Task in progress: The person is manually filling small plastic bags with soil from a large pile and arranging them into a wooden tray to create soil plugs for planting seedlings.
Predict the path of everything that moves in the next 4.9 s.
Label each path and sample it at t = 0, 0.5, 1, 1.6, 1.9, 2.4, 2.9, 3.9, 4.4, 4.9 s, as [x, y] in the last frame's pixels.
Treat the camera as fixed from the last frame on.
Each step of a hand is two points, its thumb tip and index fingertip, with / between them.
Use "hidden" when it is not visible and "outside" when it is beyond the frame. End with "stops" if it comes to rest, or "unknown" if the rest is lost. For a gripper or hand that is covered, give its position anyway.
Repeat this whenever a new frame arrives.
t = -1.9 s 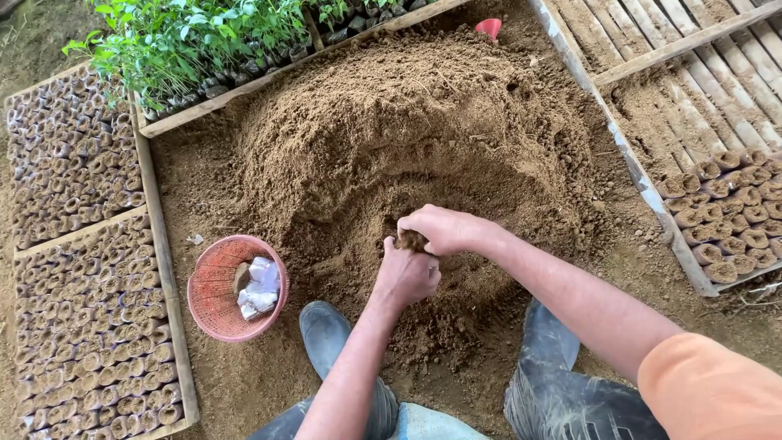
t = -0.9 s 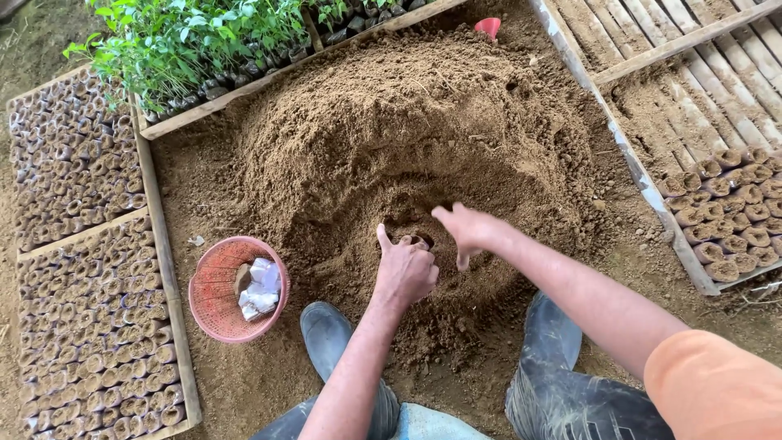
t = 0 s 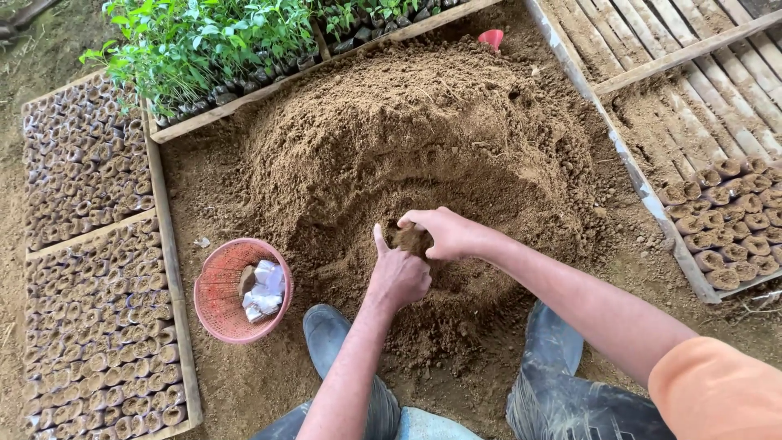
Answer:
left hand: [421, 275]/[421, 273] [420, 272]/[422, 270] [426, 278]/[426, 279] [421, 274]/[428, 270] [423, 270]/[425, 266] [409, 257]/[415, 259] [422, 280]/[426, 284] stops
right hand: [432, 261]/[406, 231] [444, 255]/[420, 219] [448, 263]/[432, 248] [429, 255]/[414, 247] [438, 272]/[412, 252] [432, 287]/[424, 249] [434, 263]/[425, 241] [438, 284]/[432, 242] [446, 269]/[409, 241] [458, 264]/[433, 225]

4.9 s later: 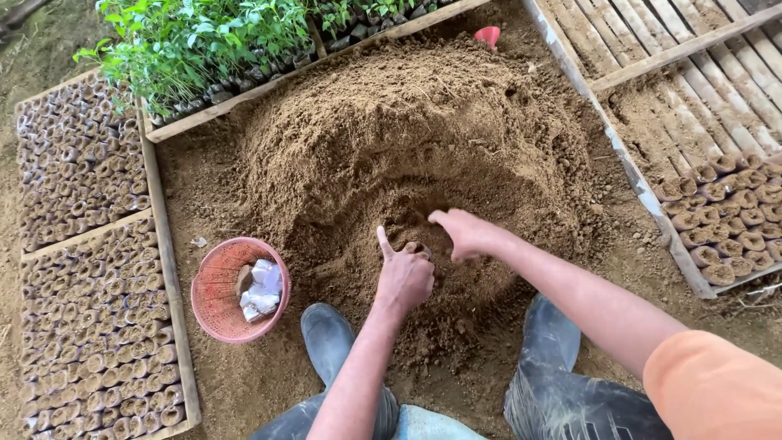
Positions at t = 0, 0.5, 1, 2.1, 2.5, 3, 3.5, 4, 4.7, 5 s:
small soil-filled plastic bag: [414, 249] [411, 251] [412, 253] [411, 250] [413, 246] [420, 249] [433, 246] stops
left hand: [423, 273]/[425, 276] [425, 275]/[425, 275] [416, 273]/[425, 265] [423, 271]/[425, 275] [418, 271]/[426, 260] [431, 279]/[431, 277] [440, 266]/[442, 268] [442, 273]/[444, 267] [432, 270]/[435, 269] [444, 273]/[440, 261]
right hand: [458, 262]/[432, 223] [434, 268]/[425, 231] [448, 274]/[405, 247] [435, 261]/[409, 235] [439, 255]/[405, 233] [448, 256]/[435, 243] [454, 270]/[427, 241] [457, 260]/[443, 232] [447, 259]/[416, 239] [453, 274]/[442, 237]

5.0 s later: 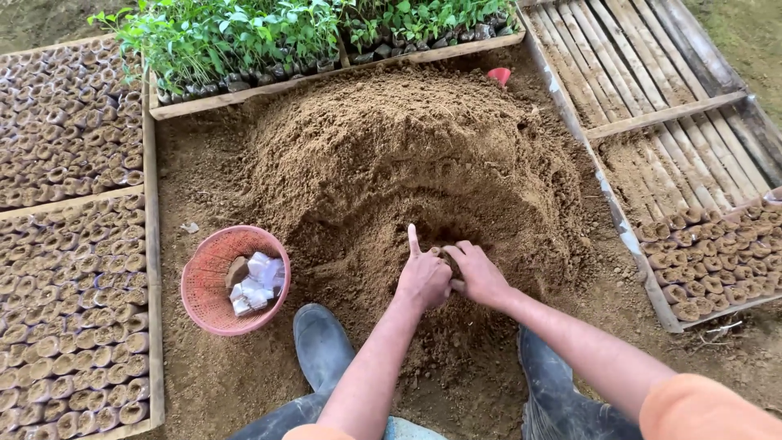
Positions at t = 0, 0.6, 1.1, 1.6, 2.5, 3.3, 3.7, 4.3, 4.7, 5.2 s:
small soil-filled plastic bag: [437, 255] [436, 255] [440, 255] [438, 256] [439, 255] [444, 245] [428, 246] [407, 242] [382, 236] [411, 243]
left hand: [447, 284]/[443, 274] [444, 283]/[445, 274] [446, 286]/[441, 278] [442, 284]/[442, 276] [443, 282]/[447, 270] [432, 233]/[438, 262] [410, 232]/[431, 246] [390, 230]/[416, 235] [371, 221]/[389, 225] [401, 231]/[418, 236]
right hand: [453, 287]/[446, 251] [462, 287]/[432, 246] [460, 278]/[453, 267] [459, 269]/[433, 249] [458, 264]/[435, 251] [461, 247]/[452, 229] [439, 250]/[435, 235] [457, 235]/[439, 210] [440, 276]/[425, 264] [436, 214]/[423, 206]

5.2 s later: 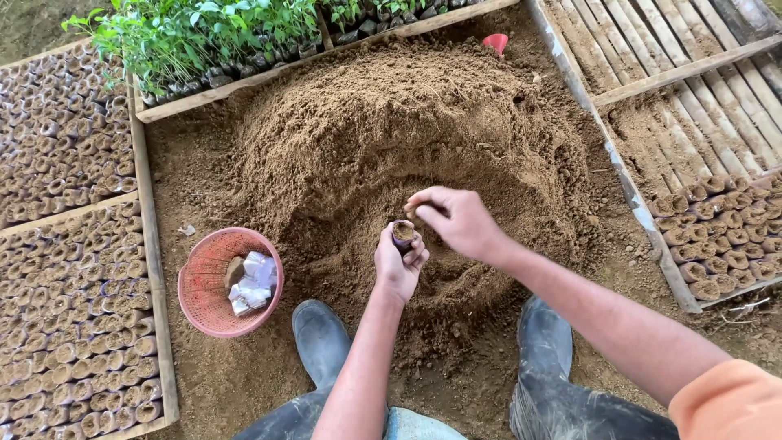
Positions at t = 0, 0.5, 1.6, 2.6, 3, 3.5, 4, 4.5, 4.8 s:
left hand: [393, 223]/[410, 227] [401, 220]/[412, 239] [412, 226]/[408, 245] [392, 224]/[403, 238] [390, 228]/[398, 237] [390, 233]/[402, 236] [393, 226]/[404, 232] stops
right hand: [422, 206]/[408, 199] [423, 235]/[403, 222] [421, 237]/[419, 240] [444, 227]/[431, 210] [438, 257]/[424, 240] [417, 221]/[400, 214] [449, 209]/[421, 191] [440, 244]/[386, 230] [439, 246]/[393, 231]

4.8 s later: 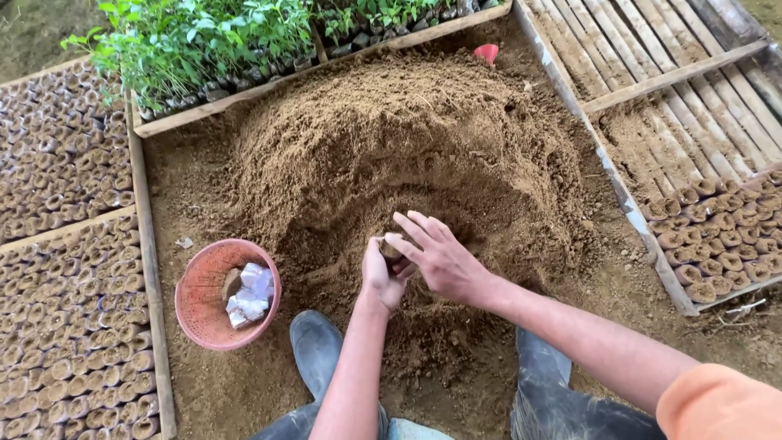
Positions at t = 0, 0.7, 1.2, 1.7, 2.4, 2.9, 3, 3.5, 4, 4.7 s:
right hand: [434, 252]/[388, 238] [436, 271]/[414, 263] [440, 232]/[422, 223] [419, 242]/[386, 210] [422, 253]/[384, 233] [416, 257]/[378, 247] [421, 254]/[382, 242] [419, 254]/[383, 239] [411, 259]/[380, 247] [398, 263]/[386, 220]

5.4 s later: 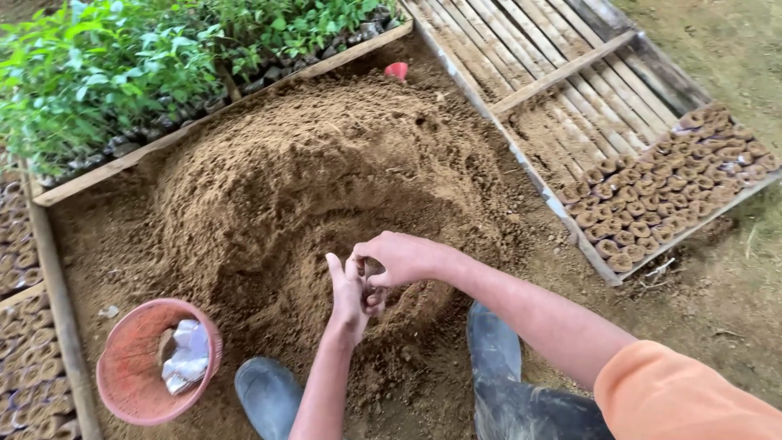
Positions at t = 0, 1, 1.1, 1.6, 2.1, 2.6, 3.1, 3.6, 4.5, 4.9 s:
small soil-filled plastic bag: [369, 274] [630, 132] [631, 134] [629, 147] [636, 149] [633, 152] hidden hidden hidden hidden
left hand: [327, 250]/[372, 268] [316, 273]/[275, 265] [315, 273]/[277, 263] [318, 270]/[279, 260] [320, 269]/[280, 260] [316, 272]/[281, 263] [314, 277]/[285, 267] [352, 282]/[334, 268] [243, 270]/[248, 271] [177, 331]/[177, 328]
right hand: [370, 286]/[361, 270] [614, 139]/[616, 139] [616, 139]/[617, 143] [615, 146]/[613, 150] [644, 144]/[628, 144] [634, 154]/[627, 150] [470, 201]/[480, 208] [352, 309]/[345, 263] [379, 263]/[356, 259] [376, 272]/[367, 254]

